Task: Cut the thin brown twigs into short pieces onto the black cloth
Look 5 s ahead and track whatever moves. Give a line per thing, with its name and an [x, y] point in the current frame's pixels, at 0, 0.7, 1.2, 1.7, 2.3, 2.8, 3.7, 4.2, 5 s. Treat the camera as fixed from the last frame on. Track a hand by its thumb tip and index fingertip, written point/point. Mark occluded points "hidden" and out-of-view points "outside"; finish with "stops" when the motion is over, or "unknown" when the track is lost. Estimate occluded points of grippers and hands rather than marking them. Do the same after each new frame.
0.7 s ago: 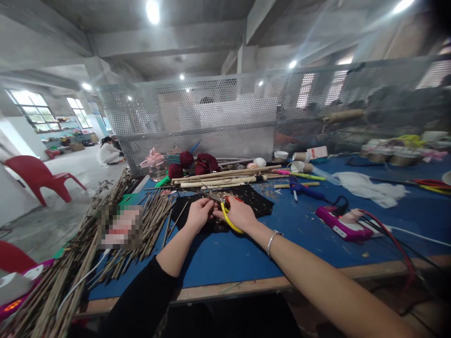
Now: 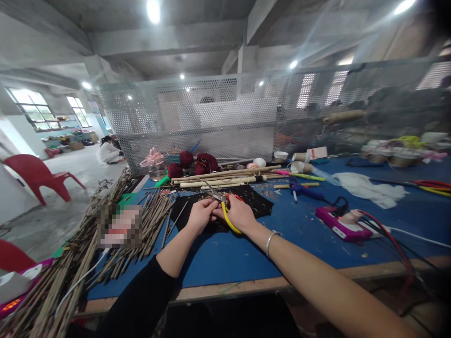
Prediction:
left hand: [220, 202]/[221, 204] [217, 203]/[217, 202] [217, 203]/[217, 203] [216, 202]/[216, 200] [210, 198]/[213, 200] [217, 201]/[218, 204] stops

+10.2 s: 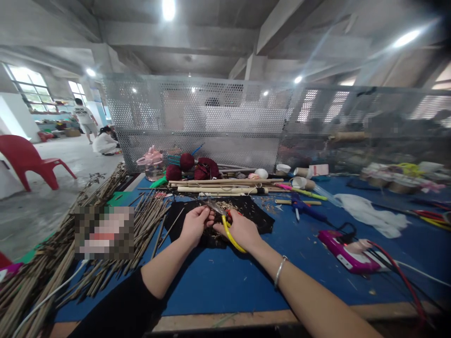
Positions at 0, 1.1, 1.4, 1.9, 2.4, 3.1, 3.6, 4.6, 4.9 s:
scissors with yellow and red handles: [224, 217] [223, 218] [224, 217] [223, 219] [224, 218] [223, 219] [222, 219] [260, 198] [257, 200]
thin brown twig: [212, 212] [213, 214] [212, 215] [212, 215] [210, 213] [211, 214] [209, 214] [187, 213] [200, 216]
left hand: [213, 207]/[213, 210] [215, 210]/[215, 212] [215, 211]/[216, 213] [213, 210]/[214, 216] [211, 207]/[211, 212] [210, 210]/[212, 218] [211, 211]/[212, 218] [189, 200]/[189, 196] [197, 196]/[194, 192]
right hand: [217, 225]/[228, 219] [215, 227]/[227, 218] [215, 227]/[227, 218] [214, 227]/[227, 223] [216, 226]/[227, 219] [214, 228]/[225, 223] [216, 224]/[228, 225] [252, 196]/[255, 205] [249, 197]/[253, 206]

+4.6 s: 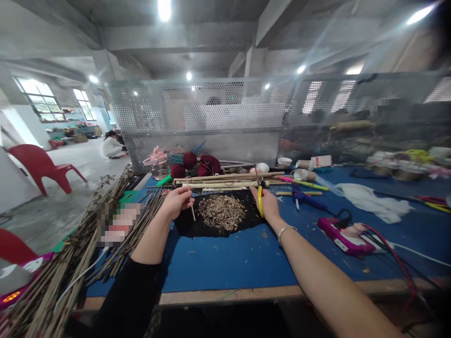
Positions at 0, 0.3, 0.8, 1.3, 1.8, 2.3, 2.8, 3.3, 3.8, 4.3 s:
scissors with yellow and red handles: [260, 191] [257, 192] [246, 193] [239, 197] [242, 195] [242, 194] [241, 198] [234, 200] [230, 205] [229, 207]
thin brown twig: [192, 207] [204, 208] [234, 223] [230, 232] [233, 229] [234, 229] [234, 236] [219, 219] [224, 224] [224, 226]
left hand: [193, 194]/[193, 191] [200, 190]/[198, 187] [234, 220]/[238, 220] [226, 209]/[227, 209] [164, 240]/[163, 238] [165, 226]/[164, 225] [237, 213]/[236, 222] [219, 203]/[215, 204] [225, 208]/[221, 205] [224, 208]/[219, 208]
right hand: [252, 189]/[256, 197] [250, 189]/[254, 198] [233, 195]/[238, 204] [225, 205]/[233, 205] [229, 203]/[236, 203] [229, 203]/[236, 203] [227, 205]/[233, 205] [226, 209]/[234, 208] [221, 215]/[228, 208] [221, 214]/[230, 214]

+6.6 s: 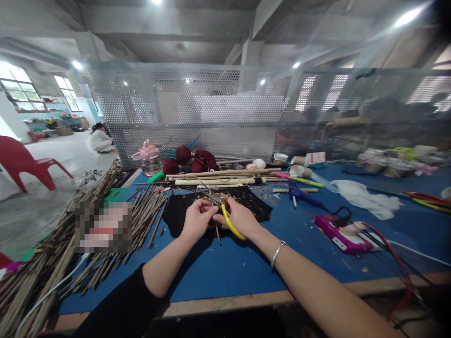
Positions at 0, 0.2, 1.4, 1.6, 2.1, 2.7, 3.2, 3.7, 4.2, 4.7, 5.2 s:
thin brown twig: [216, 225] [217, 226] [216, 224] [215, 223] [216, 225] [215, 224] [216, 223] [216, 219] [218, 222] [217, 218] [215, 210]
left hand: [219, 207]/[212, 207] [219, 206]/[213, 206] [217, 205]/[215, 207] [216, 204]/[215, 205] [217, 205]/[218, 207] [214, 203]/[215, 203] [216, 203]/[217, 212] [216, 204]/[218, 211] [222, 210]/[224, 211] [220, 210]/[222, 211] [216, 205]/[219, 207]
right hand: [215, 218]/[225, 208] [215, 219]/[223, 206] [214, 214]/[225, 216] [215, 215]/[226, 213] [213, 218]/[224, 209] [214, 215]/[225, 214] [214, 221]/[225, 209] [215, 220]/[226, 213] [216, 218]/[226, 209] [216, 215]/[228, 215] [219, 210]/[230, 210]

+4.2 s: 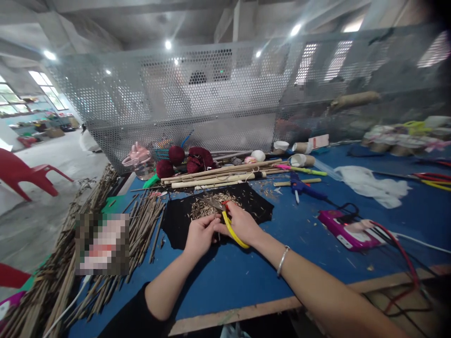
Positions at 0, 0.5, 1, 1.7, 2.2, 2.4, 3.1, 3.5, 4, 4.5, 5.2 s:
thin brown twig: [217, 231] [216, 227] [214, 218] stops
left hand: [220, 219]/[224, 218] [218, 219]/[221, 217] [214, 214]/[218, 213] [218, 216]/[223, 218] [218, 216]/[223, 217] [218, 216]/[222, 217] [216, 215]/[220, 216] [217, 215]/[221, 218] [217, 215]/[219, 226] [216, 215]/[221, 216] [218, 216]/[217, 216]
right hand: [215, 226]/[225, 214] [216, 222]/[228, 220] [218, 216]/[229, 215] [215, 227]/[224, 210] [214, 227]/[226, 216] [215, 227]/[227, 218] [218, 221]/[230, 220] [216, 227]/[225, 212] stops

